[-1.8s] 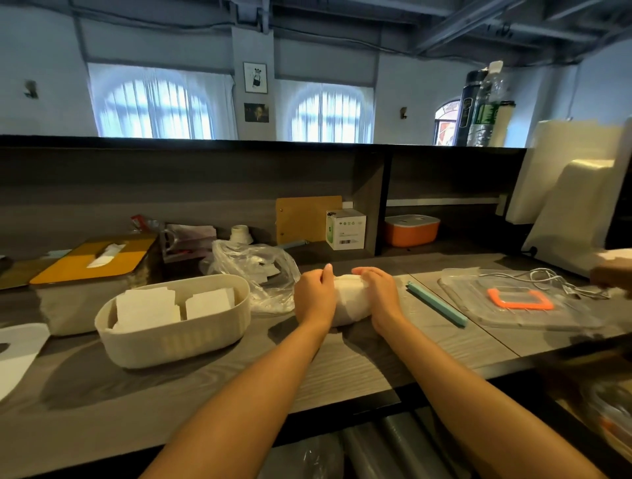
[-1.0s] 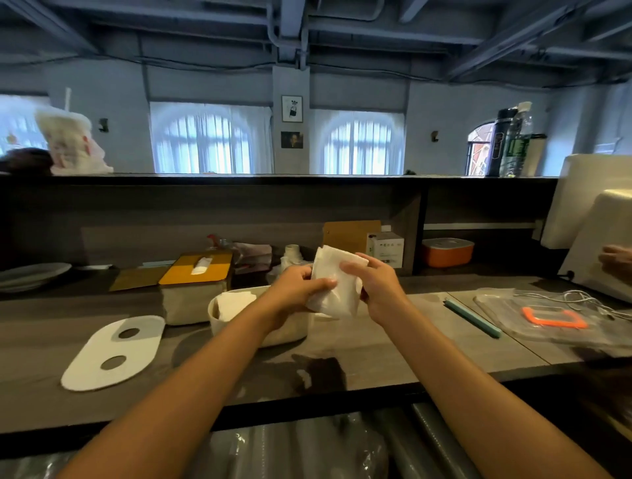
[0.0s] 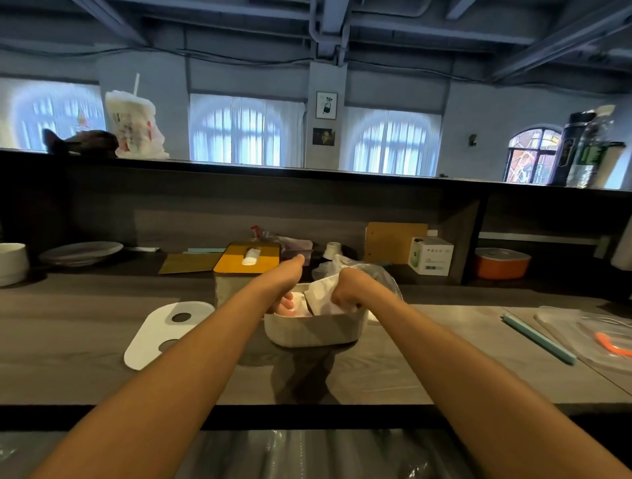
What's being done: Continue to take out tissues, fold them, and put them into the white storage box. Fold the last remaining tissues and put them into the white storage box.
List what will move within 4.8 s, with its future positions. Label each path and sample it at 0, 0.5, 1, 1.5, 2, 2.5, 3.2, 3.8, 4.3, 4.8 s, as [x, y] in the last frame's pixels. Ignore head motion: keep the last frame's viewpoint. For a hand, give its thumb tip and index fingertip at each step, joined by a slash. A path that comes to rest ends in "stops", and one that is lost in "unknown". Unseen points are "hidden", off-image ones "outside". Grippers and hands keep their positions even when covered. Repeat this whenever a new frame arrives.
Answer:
stack of white tissues: [376, 283] [376, 283] [376, 283] [376, 283] [424, 300] [421, 302] [418, 319] [428, 311] [416, 317] [451, 293]
clear plastic bag: [369, 278] [369, 278] [369, 278] [448, 300] [447, 302] [440, 298] [429, 301] [432, 298] [435, 301] [454, 298]
left hand: [302, 258]/[291, 279] [298, 255]/[291, 280] [394, 250]/[402, 256] [426, 290]/[406, 275] [400, 288]/[391, 296] [395, 281]/[397, 285] [374, 281]/[384, 287] [376, 276]/[385, 281] [382, 278]/[385, 277] [425, 289]/[418, 293]
right hand: [340, 301]/[343, 289] [315, 272]/[324, 284] [379, 283]/[370, 293] [446, 278]/[441, 305] [432, 272]/[413, 298] [424, 282]/[415, 283] [403, 305]/[405, 306] [423, 282]/[423, 294] [404, 318]/[399, 310] [441, 277]/[438, 279]

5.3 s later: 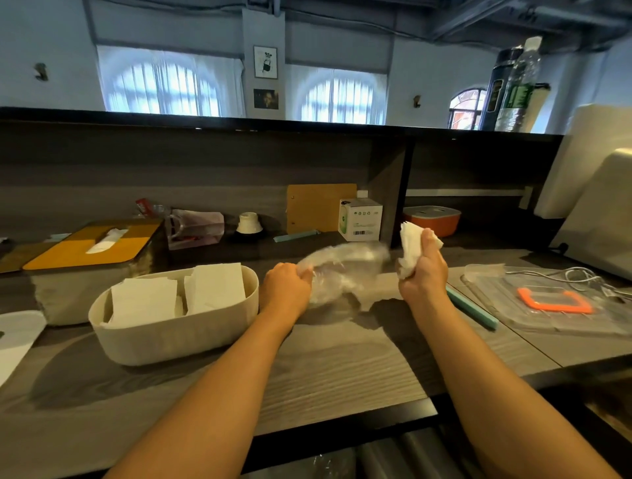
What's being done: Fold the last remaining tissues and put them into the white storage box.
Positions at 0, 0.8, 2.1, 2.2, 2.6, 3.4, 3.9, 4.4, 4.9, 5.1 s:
stack of white tissues: [414, 248] [334, 268] [335, 263] [336, 261] [335, 272] [329, 266] [336, 275] [320, 274] [324, 285] [322, 279]
clear plastic bag: [341, 270] [274, 225] [237, 237] stops
left hand: [308, 263]/[297, 275] [278, 260]/[291, 261] [331, 260]/[324, 254] [331, 261]/[327, 255] [334, 269]/[333, 269] [300, 245]/[334, 257] [337, 278]/[335, 260] [303, 244]/[302, 250] [302, 250]/[309, 271] [291, 244]/[299, 268]
right hand: [422, 231]/[417, 240] [326, 247]/[326, 243] [329, 257]/[333, 237] [331, 255]/[336, 235] [337, 259]/[335, 246] [336, 244]/[335, 239] [333, 259]/[334, 244] [325, 247]/[329, 246] [328, 246]/[319, 265] [313, 237]/[307, 256]

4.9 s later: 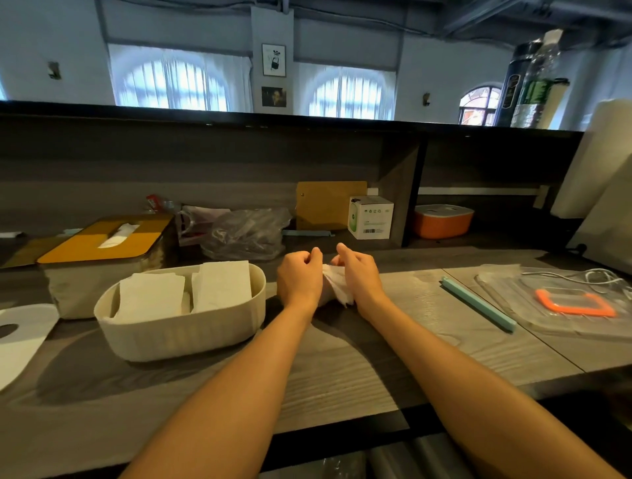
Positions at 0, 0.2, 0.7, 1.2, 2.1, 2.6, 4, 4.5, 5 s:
stack of white tissues: [335, 283] [334, 277] [338, 271] [347, 274] [335, 274] [336, 280] [199, 231] [197, 253] [153, 286]
left hand: [313, 247]/[320, 269] [302, 241]/[309, 265] [331, 249]/[330, 267] [343, 257]/[333, 263] [313, 247]/[320, 251] [317, 245]/[323, 270] [161, 229]/[170, 229] [132, 233]/[150, 262] [77, 202]/[106, 215]
right hand: [339, 243]/[330, 263] [325, 234]/[319, 254] [346, 258]/[350, 241] [357, 235]/[346, 245] [340, 254]/[339, 254] [343, 245]/[339, 261] [210, 236]/[223, 229] [201, 260]/[207, 253] [155, 289]/[179, 281]

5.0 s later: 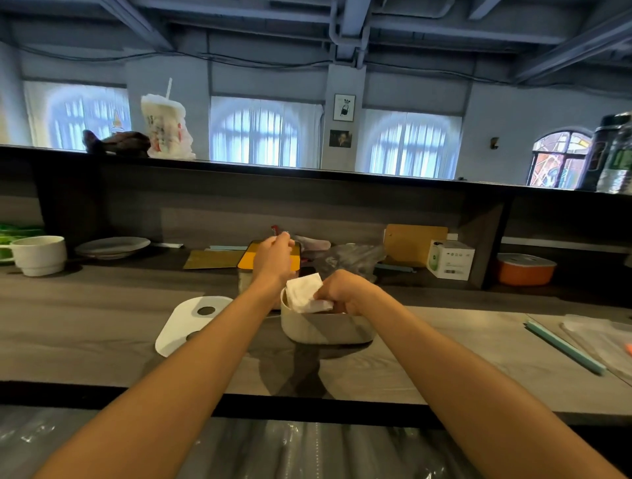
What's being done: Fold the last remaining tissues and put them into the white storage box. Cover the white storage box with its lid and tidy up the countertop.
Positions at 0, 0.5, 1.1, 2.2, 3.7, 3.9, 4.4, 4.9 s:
white oval lid with two holes: [193, 323] [193, 323] [193, 323] [213, 303] [329, 293] [328, 293] [330, 295] [331, 298]
left hand: [284, 234]/[295, 243] [294, 247]/[295, 271] [270, 234]/[287, 252] [162, 317]/[146, 311] [301, 277]/[296, 288] [305, 281]/[292, 279] [305, 287]/[310, 285] [327, 282]/[316, 291]
right hand: [312, 295]/[319, 293] [320, 275]/[317, 279] [314, 238]/[298, 253] [216, 319]/[237, 295] [363, 284]/[369, 288] [363, 284]/[367, 281] [361, 288]/[366, 289] [345, 287]/[353, 290]

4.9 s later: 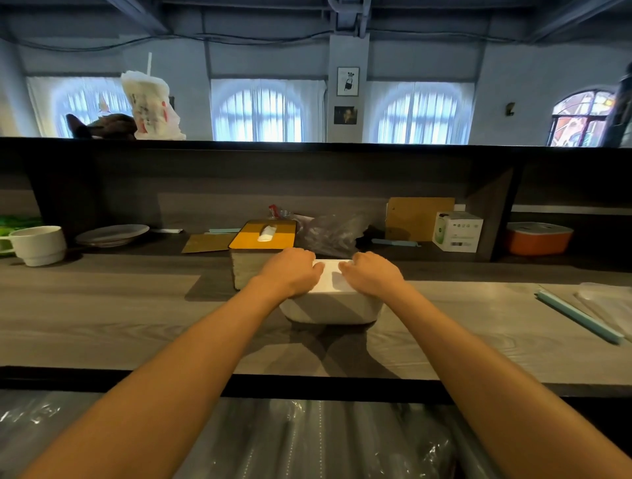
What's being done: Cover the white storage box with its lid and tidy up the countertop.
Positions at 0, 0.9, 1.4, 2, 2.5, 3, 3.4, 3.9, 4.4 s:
white oval lid with two holes: [332, 277] [330, 279] [334, 274] [337, 274] [339, 263] [340, 249] [340, 260] [337, 255] [339, 278]
left hand: [321, 258]/[311, 268] [326, 265]/[329, 255] [287, 255]/[282, 246] [291, 259]/[285, 251] [316, 280]/[313, 259] [297, 210]/[303, 209] [297, 258]/[300, 241] [297, 268]/[301, 254] [310, 302]/[311, 277]
right hand: [340, 263]/[350, 266] [333, 270]/[335, 254] [369, 265]/[372, 268] [372, 262]/[363, 265] [370, 253]/[364, 264] [379, 222]/[377, 222] [380, 251]/[376, 240] [374, 263]/[368, 256] [362, 296]/[359, 278]

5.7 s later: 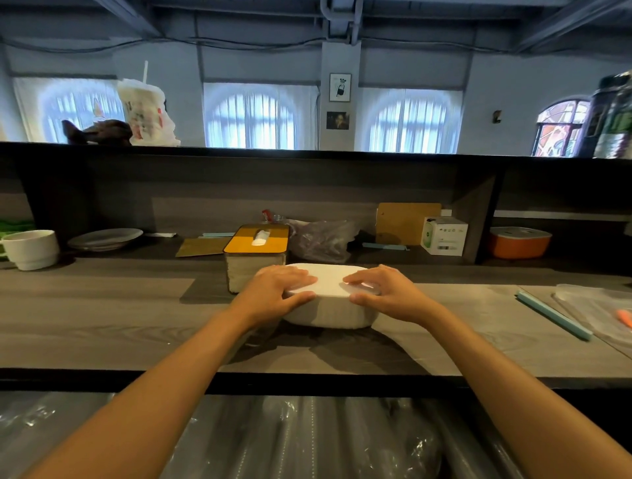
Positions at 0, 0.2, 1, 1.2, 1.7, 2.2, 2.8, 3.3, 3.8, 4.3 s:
white oval storage box: [330, 305] [330, 305] [330, 305] [330, 305] [331, 305] [351, 293] [382, 289] [383, 257] [339, 282] [306, 261]
white oval lid with two holes: [329, 279] [329, 280] [327, 282] [327, 282] [327, 279] [341, 264] [368, 263] [350, 269] hidden hidden
left hand: [313, 291]/[316, 273] [311, 264]/[316, 257] [327, 276]/[324, 258] [329, 274]/[324, 258] [283, 272]/[280, 271] [312, 264]/[297, 255] [345, 271]/[322, 247] [315, 243]/[324, 249] [307, 260]/[325, 268] [291, 248]/[287, 245]
right hand: [346, 295]/[341, 279] [345, 262]/[342, 255] [330, 274]/[337, 260] [329, 274]/[337, 261] [357, 275]/[371, 282] [363, 281]/[376, 257] [410, 267]/[408, 276] [370, 272]/[391, 225] [339, 309]/[339, 263] [315, 290]/[312, 256]

